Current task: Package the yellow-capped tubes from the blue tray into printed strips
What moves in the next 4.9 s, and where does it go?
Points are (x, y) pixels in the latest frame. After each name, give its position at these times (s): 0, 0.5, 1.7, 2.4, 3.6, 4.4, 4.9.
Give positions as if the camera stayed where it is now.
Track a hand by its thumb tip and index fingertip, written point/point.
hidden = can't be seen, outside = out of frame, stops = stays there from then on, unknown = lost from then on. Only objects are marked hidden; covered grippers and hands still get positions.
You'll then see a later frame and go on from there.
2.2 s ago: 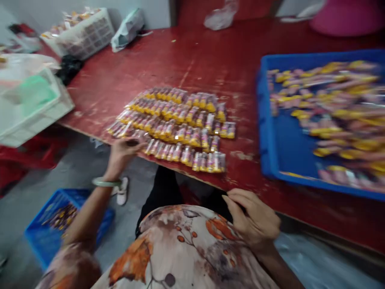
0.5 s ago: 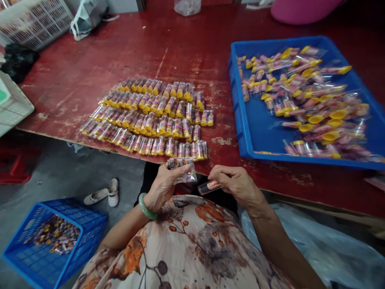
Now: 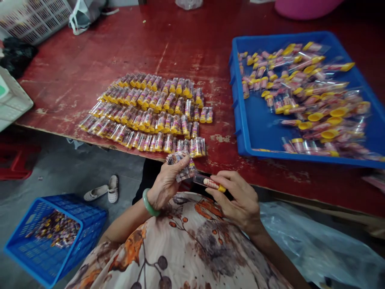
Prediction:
yellow-capped clear tube: (210, 183) (207, 186) (205, 187) (206, 185) (204, 186) (213, 191) (208, 190)
left hand: (190, 157)/(188, 156) (189, 158)/(188, 159) (188, 160)/(187, 162) (189, 161)/(187, 163) (193, 168)/(188, 165) (192, 165)/(189, 168) (191, 164)/(190, 168)
right hand: (212, 188)/(211, 179) (204, 192)/(204, 188) (202, 191)/(202, 188) (205, 188)/(210, 186) (200, 191)/(200, 193) (212, 193)/(213, 189) (205, 193)/(210, 187)

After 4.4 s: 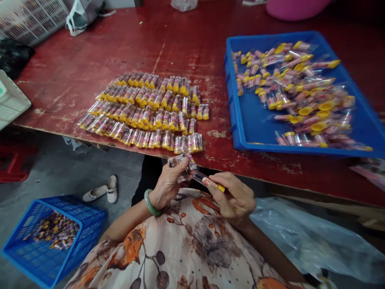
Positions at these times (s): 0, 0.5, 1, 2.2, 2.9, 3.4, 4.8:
stack of printed plastic sleeves: (181, 165) (181, 164) (182, 164) (181, 166) (180, 168) (178, 167) (186, 172)
yellow-capped clear tube: (209, 181) (205, 180) (207, 179) (222, 180) (212, 181) (198, 174) (200, 169)
left hand: (190, 158)/(187, 161) (188, 157)/(188, 162) (189, 157)/(189, 161) (192, 160)/(187, 161) (192, 160)/(189, 162) (193, 163)/(192, 165) (204, 177)/(201, 177)
right hand: (209, 183)/(210, 179) (202, 184)/(207, 177) (209, 181)/(209, 178) (230, 178)/(229, 176) (212, 186)/(216, 182) (206, 193)/(202, 181) (209, 181)/(203, 177)

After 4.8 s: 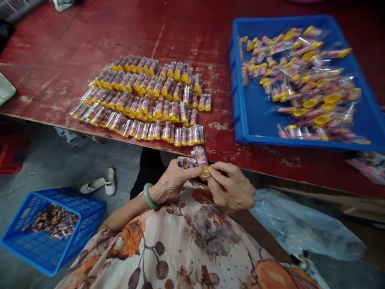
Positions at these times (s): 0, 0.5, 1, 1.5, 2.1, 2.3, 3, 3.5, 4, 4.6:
stack of printed plastic sleeves: (186, 164) (136, 148) (85, 114) (155, 151) (179, 153) (179, 152) (172, 151) (171, 154) (171, 154) (178, 159)
yellow-capped clear tube: (202, 161) (147, 146) hidden hidden hidden hidden hidden hidden hidden hidden
yellow-capped clear tube: hidden hidden hidden hidden (201, 146) (203, 145) (203, 171) (195, 168) (192, 164) (194, 160)
left hand: (206, 169)/(202, 169) (151, 147)/(150, 152) (103, 117)/(94, 123) (160, 146)/(160, 142) (192, 155)/(189, 153) (188, 152)/(184, 158) (182, 145)/(178, 152) (185, 151)/(182, 157) (187, 155)/(182, 158) (197, 166)/(190, 168)
right hand: (210, 173)/(204, 169) (203, 170)/(203, 168) (213, 158)/(211, 158) (277, 97)/(287, 100) (190, 152)/(196, 149) (190, 151)/(197, 146) (203, 174)/(200, 167) (192, 175)/(193, 168) (201, 177)/(198, 164) (203, 172)/(200, 167)

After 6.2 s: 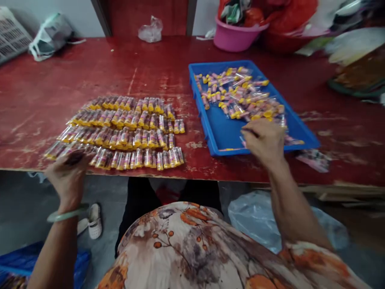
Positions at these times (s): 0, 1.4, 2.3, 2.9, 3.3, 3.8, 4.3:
stack of printed plastic sleeves: (75, 158) (167, 185) (160, 186) (158, 188) (158, 188) (165, 189) (167, 190)
yellow-capped clear tube: hidden (189, 171) (192, 196) (186, 198) (176, 191) (178, 186) (180, 187)
left hand: (96, 154)/(89, 156) (167, 177)/(171, 179) (167, 177)/(165, 174) (170, 181)/(167, 180) (168, 180)/(166, 178) (179, 190)/(176, 184) (183, 193)/(179, 189)
right hand: (237, 132)/(236, 135) (174, 176)/(178, 169) (187, 199)/(181, 184) (180, 200)/(182, 197) (178, 211)/(177, 191) (190, 195)/(185, 193) (189, 196)/(186, 198)

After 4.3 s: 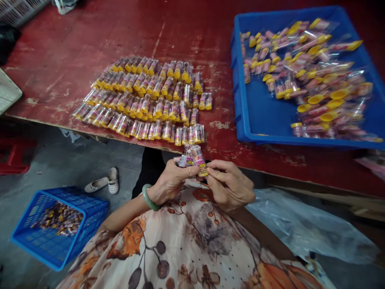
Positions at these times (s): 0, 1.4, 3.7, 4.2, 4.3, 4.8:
stack of printed plastic sleeves: (185, 162) (146, 150) (175, 142) (178, 143) (175, 145) (171, 142)
yellow-capped clear tube: (199, 161) (159, 146) hidden hidden hidden hidden
left hand: (203, 168)/(197, 164) (160, 150)/(161, 147) (178, 134)/(175, 137) (181, 134)/(178, 139) (178, 135)/(176, 138) (178, 145)/(180, 143)
right hand: (208, 172)/(206, 173) (192, 168)/(192, 159) (270, 79)/(282, 88) (264, 86)/(273, 93) unknown

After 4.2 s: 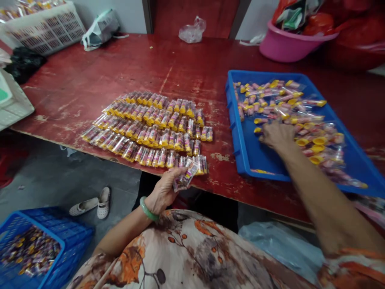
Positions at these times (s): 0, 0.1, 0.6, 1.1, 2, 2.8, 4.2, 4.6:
stack of printed plastic sleeves: (186, 176) (183, 178) (180, 177) (177, 183) (178, 184) (182, 191) (186, 193) (188, 194)
yellow-capped clear tube: hidden hidden (208, 175) (203, 179) (210, 202) (212, 205) (204, 195) (205, 195)
left hand: (189, 168)/(186, 171) (187, 169)/(184, 171) (190, 183)/(189, 178) (183, 180)/(181, 173) (193, 177)/(187, 175) (196, 182)/(191, 179) (207, 203)/(201, 192) (208, 203)/(203, 193)

